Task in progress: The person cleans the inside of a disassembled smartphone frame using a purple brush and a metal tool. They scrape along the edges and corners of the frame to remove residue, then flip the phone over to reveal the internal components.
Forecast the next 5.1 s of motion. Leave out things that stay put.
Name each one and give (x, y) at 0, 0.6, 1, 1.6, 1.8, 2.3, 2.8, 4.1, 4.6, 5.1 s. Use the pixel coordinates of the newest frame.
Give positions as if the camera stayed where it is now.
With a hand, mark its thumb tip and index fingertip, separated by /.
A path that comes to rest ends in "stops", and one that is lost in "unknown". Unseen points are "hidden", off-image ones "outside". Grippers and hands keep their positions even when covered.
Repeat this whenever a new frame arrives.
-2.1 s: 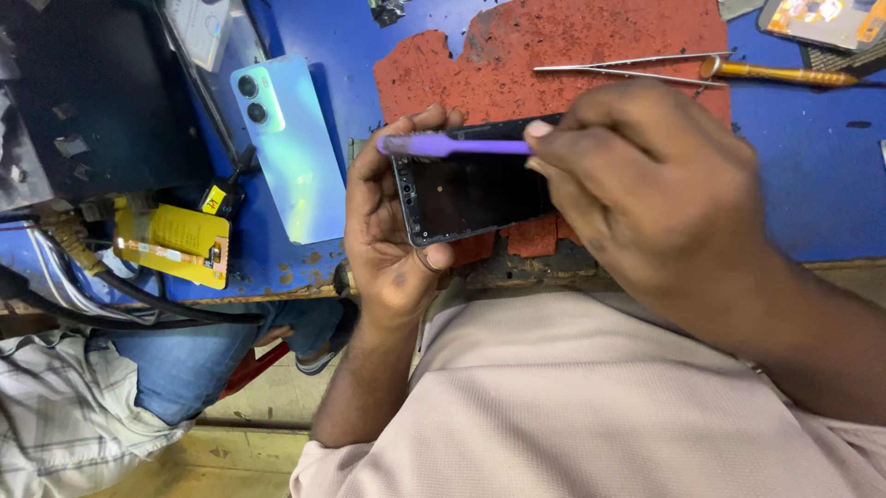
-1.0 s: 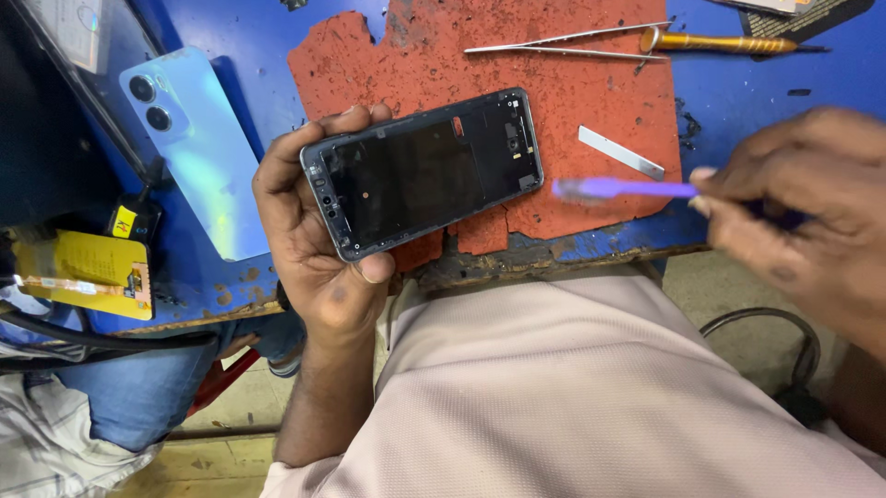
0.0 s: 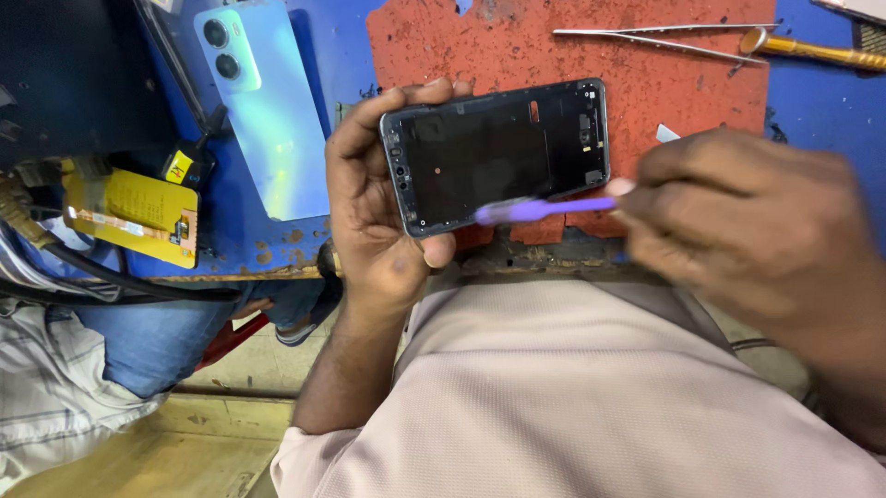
black smartphone frame: (496, 156) (505, 151) (510, 149) (511, 152) (510, 154) (512, 155) (517, 150) (510, 157) (518, 169) (502, 163)
purple brush: (588, 205) (704, 183) (771, 165) (739, 172) (739, 162) (742, 186) (740, 203) (656, 110) (678, 117) (622, 113)
left hand: (447, 254)/(399, 105) (464, 236)/(400, 101) (467, 233)/(400, 97) (467, 241)/(408, 103) (467, 240)/(406, 104) (474, 239)/(409, 105) (479, 245)/(407, 108) (468, 243)/(400, 109) (472, 245)/(413, 101) (445, 237)/(402, 98)
right hand: (630, 230)/(637, 201) (739, 197)/(757, 185) (802, 168)/(810, 159) (759, 172)/(782, 162) (765, 169)/(784, 163) (763, 186)/(783, 180) (764, 216)/(792, 202) (708, 134)/(732, 130) (729, 146)/(750, 131) (645, 132)/(665, 124)

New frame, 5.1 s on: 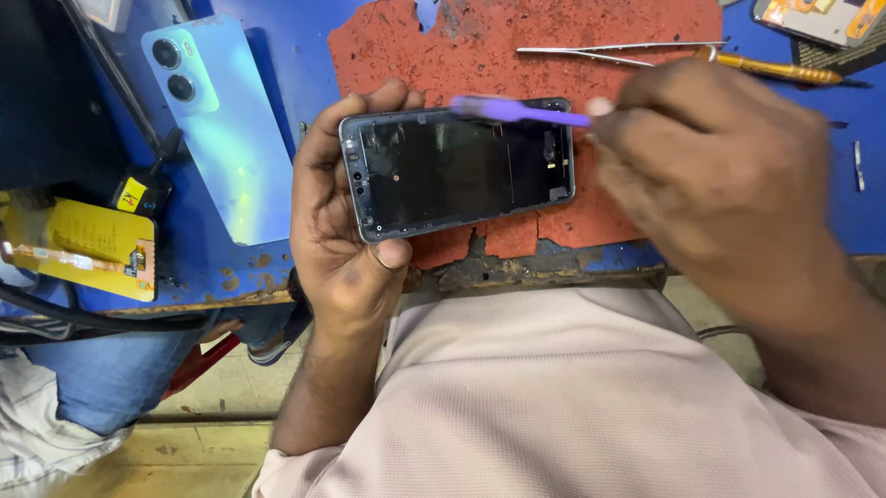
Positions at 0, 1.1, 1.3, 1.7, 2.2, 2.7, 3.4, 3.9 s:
black smartphone frame: (457, 170) (463, 168) (466, 172) (460, 173) (453, 171) (433, 173) (445, 195) (462, 234)
purple brush: (568, 119) (688, 214) (641, 232) (543, 254) (645, 208) (875, 95) (647, 123) (647, 123)
flat metal blade: (657, 153) (657, 153) (657, 153) (657, 153) (657, 153) (657, 153) (622, 167) (749, 115)
left hand: (404, 245)/(355, 109) (428, 258)/(356, 123) (436, 272)/(360, 129) (430, 279)/(358, 132) (416, 277)/(348, 125) (372, 270)/(311, 119) (379, 299)/(347, 133) (355, 297)/(376, 126)
right hand: (589, 137)/(606, 128) (694, 239)/(710, 222) (660, 245)/(668, 230) (594, 252)/(609, 235) (669, 240)/(684, 218) (856, 160)/(865, 148) (636, 186)/(658, 182) (745, 148)/(762, 130)

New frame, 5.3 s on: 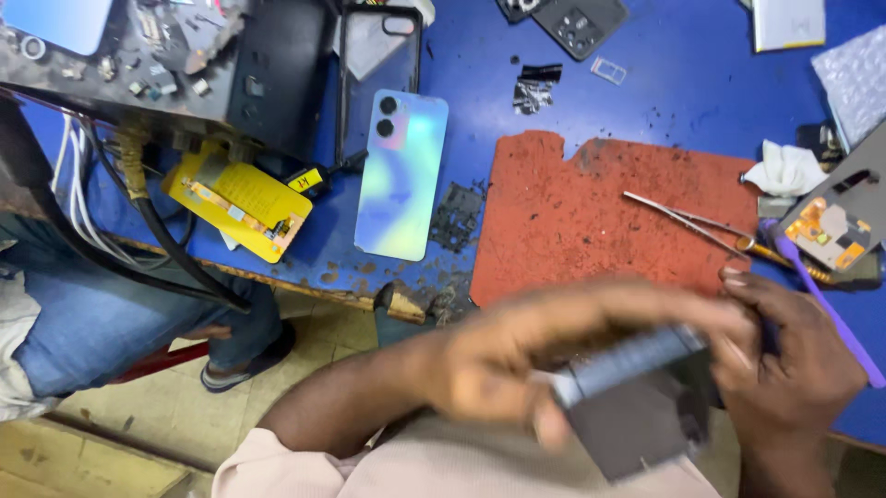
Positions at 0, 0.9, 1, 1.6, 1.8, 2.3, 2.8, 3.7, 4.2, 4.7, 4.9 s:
black smartphone frame: (640, 408) (595, 289) (594, 291) (571, 318) (562, 322) stops
flat metal blade: hidden (751, 270) (756, 269) (753, 267) (688, 269) (600, 243) (600, 243) (596, 244) (597, 246) (588, 246) (582, 247)
left hand: (520, 359)/(622, 257) (509, 288)/(565, 184) (502, 284)/(563, 186) (505, 288)/(584, 223) (507, 262)/(582, 221) (516, 254)/(590, 234) (518, 253)/(588, 235) (521, 249)/(590, 241) stops
right hand: (732, 300)/(748, 290) (767, 278)/(773, 261) (769, 280)/(778, 264) (749, 280)/(770, 272) (693, 268)/(709, 268) (625, 244)/(626, 232) (623, 244)/(625, 234) (615, 244)/(621, 233) (612, 252)/(618, 233) (608, 253)/(610, 236) (598, 260)/(604, 238)

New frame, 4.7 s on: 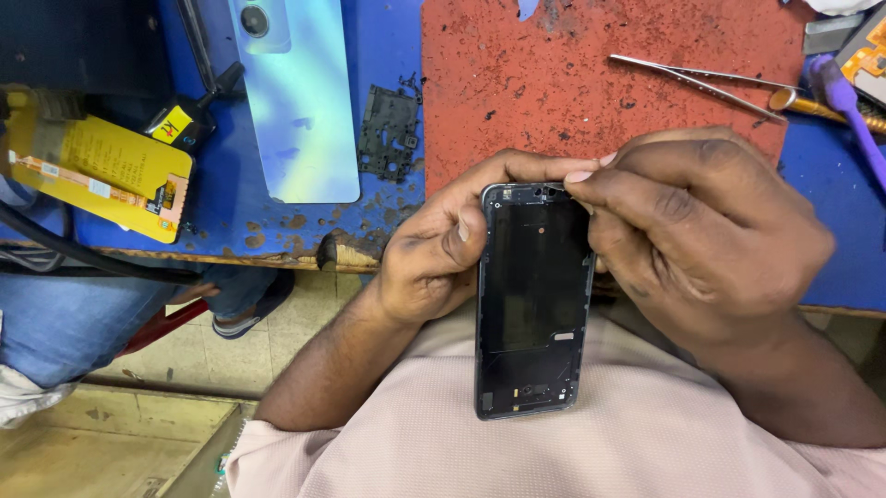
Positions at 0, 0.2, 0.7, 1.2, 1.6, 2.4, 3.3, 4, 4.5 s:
black smartphone frame: (534, 299) (535, 301) (534, 303) (537, 304) (535, 303) (533, 302) (536, 300) (535, 298) (560, 246)
flat metal blade: (563, 185) (555, 188) (543, 191) (542, 191) (539, 191) (541, 193) (581, 190) (593, 194) (627, 177)
left hand: (461, 216)/(568, 183) (465, 221)/(567, 185) (467, 227)/(568, 189) (471, 229)/(567, 190) (470, 228)/(565, 191) (466, 222)/(564, 191) (469, 224)/(568, 183) (471, 226)/(568, 182) (489, 252)/(544, 120)
right hand: (589, 192)/(589, 173) (577, 203)/(580, 179) (564, 201)/(565, 181) (560, 197)/(561, 176) (560, 197)/(561, 177) (558, 198)/(561, 179) (596, 206)/(605, 185) (614, 197)/(625, 187) (643, 183)/(658, 172)

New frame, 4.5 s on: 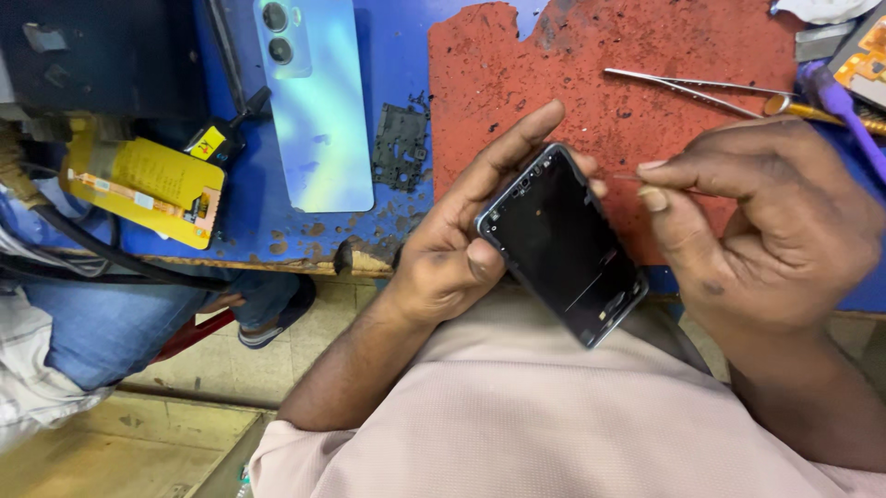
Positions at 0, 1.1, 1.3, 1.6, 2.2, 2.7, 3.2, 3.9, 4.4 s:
black smartphone frame: (562, 245) (557, 226) (559, 227) (560, 228) (564, 230) (569, 232) (574, 233) stops
flat metal blade: (630, 177) (528, 202) (529, 205) (528, 207) (542, 192) (548, 184) (564, 167) (568, 165) (583, 158)
left hand: (489, 250)/(547, 125) (515, 258)/(543, 137) (516, 258)/(544, 138) (514, 260)/(545, 140) (522, 264)/(546, 138) stops
right hand: (646, 183)/(659, 171) (539, 213)/(557, 195) (541, 212)/(558, 197) (536, 220)/(559, 200) (555, 196)/(571, 179) (554, 190)/(577, 172) (576, 181)/(596, 166) (579, 174)/(598, 162) (607, 168)/(623, 168)

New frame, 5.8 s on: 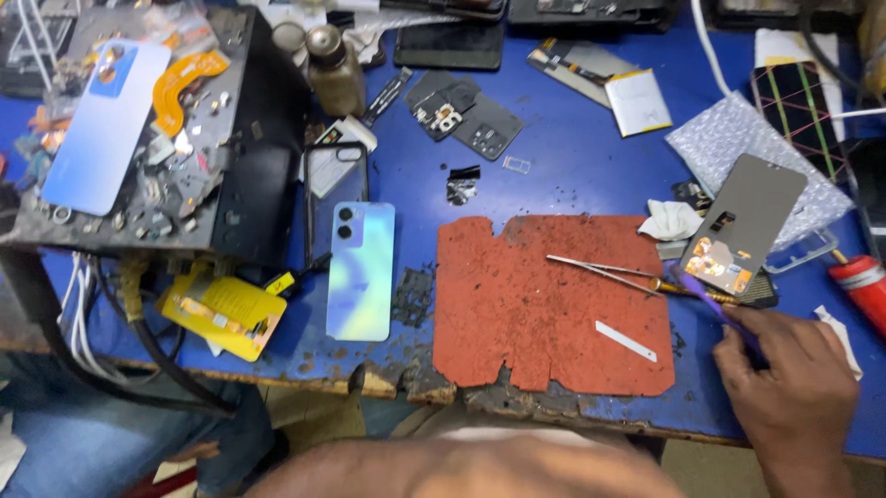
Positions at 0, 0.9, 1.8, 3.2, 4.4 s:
black smartphone frame: hidden (522, 353) (518, 350) (501, 332) (498, 330)
left hand: outside/(611, 473) (454, 274)/(556, 249) (450, 264)/(544, 251) (429, 258)/(507, 249) (427, 259)/(505, 250)
right hand: (732, 325)/(740, 315) (762, 351)/(761, 332) (761, 350)/(755, 328) (752, 351)/(751, 335) (750, 351)/(747, 340)

